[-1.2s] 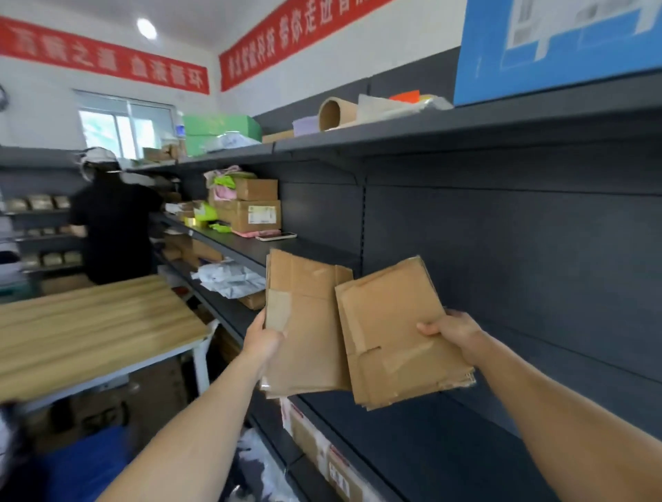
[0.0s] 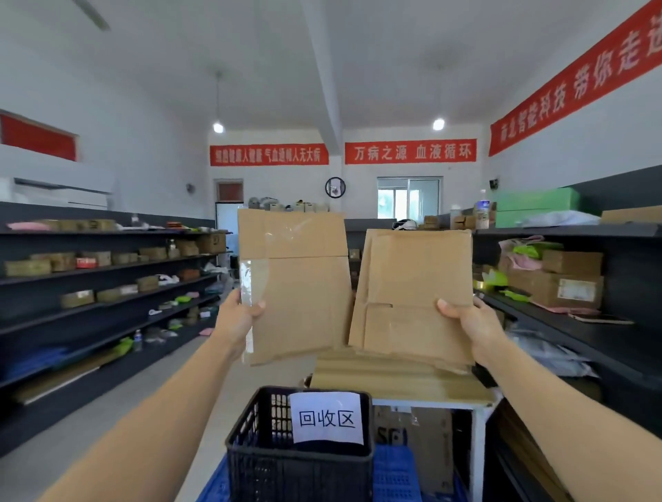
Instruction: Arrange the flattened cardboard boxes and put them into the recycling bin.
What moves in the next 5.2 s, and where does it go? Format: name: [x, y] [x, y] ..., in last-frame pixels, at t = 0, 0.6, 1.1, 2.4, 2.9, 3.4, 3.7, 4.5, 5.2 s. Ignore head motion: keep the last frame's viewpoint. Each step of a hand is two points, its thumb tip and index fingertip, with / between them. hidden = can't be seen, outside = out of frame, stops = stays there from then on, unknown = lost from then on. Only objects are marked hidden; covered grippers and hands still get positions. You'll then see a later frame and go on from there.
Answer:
stack of flattened cardboard boxes: [295, 285] [269, 293] [269, 286] [258, 313] [271, 375] [279, 411] [276, 420] [271, 446] [272, 451]
stack of flattened cardboard boxes: [414, 297] [374, 286] [351, 282] [318, 309] [328, 366] [328, 393] [326, 406] [325, 430] [322, 430]
left hand: [265, 307]/[260, 293] [238, 314]/[235, 301] [242, 304]/[242, 293] [244, 321]/[237, 317] [257, 375]/[252, 371] [265, 407]/[261, 406] unknown
right hand: [434, 300]/[447, 294] [389, 289]/[399, 286] [363, 285]/[372, 282] [327, 310]/[338, 308] [335, 366]/[350, 362] [336, 391]/[345, 390] [336, 402]/[340, 404] [331, 422]/[337, 422] [330, 424]/[335, 425]

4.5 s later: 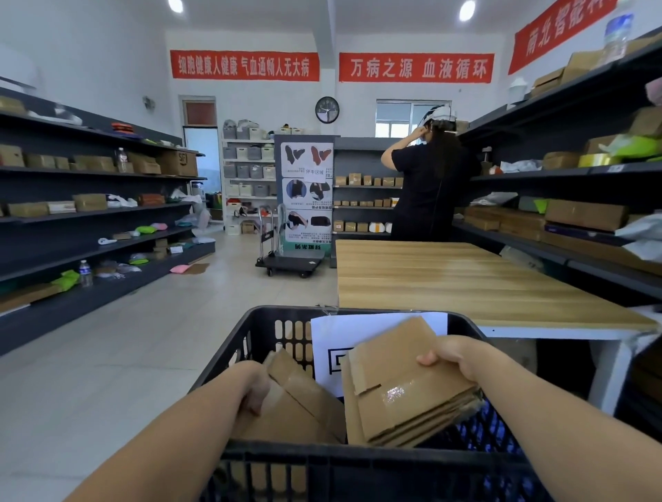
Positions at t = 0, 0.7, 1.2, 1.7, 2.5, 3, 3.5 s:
stack of flattened cardboard boxes: [290, 419] [296, 432] [296, 432] [296, 432] [296, 430] [296, 429] [303, 431]
stack of flattened cardboard boxes: [405, 383] [406, 384] [403, 419] [404, 421] [415, 444] stops
left hand: [260, 403]/[252, 398] [364, 395]/[364, 404] [355, 427]/[355, 436] [349, 429]/[352, 433] unknown
right hand: [420, 366]/[426, 367] [426, 373]/[435, 373] [434, 428]/[439, 422] unknown

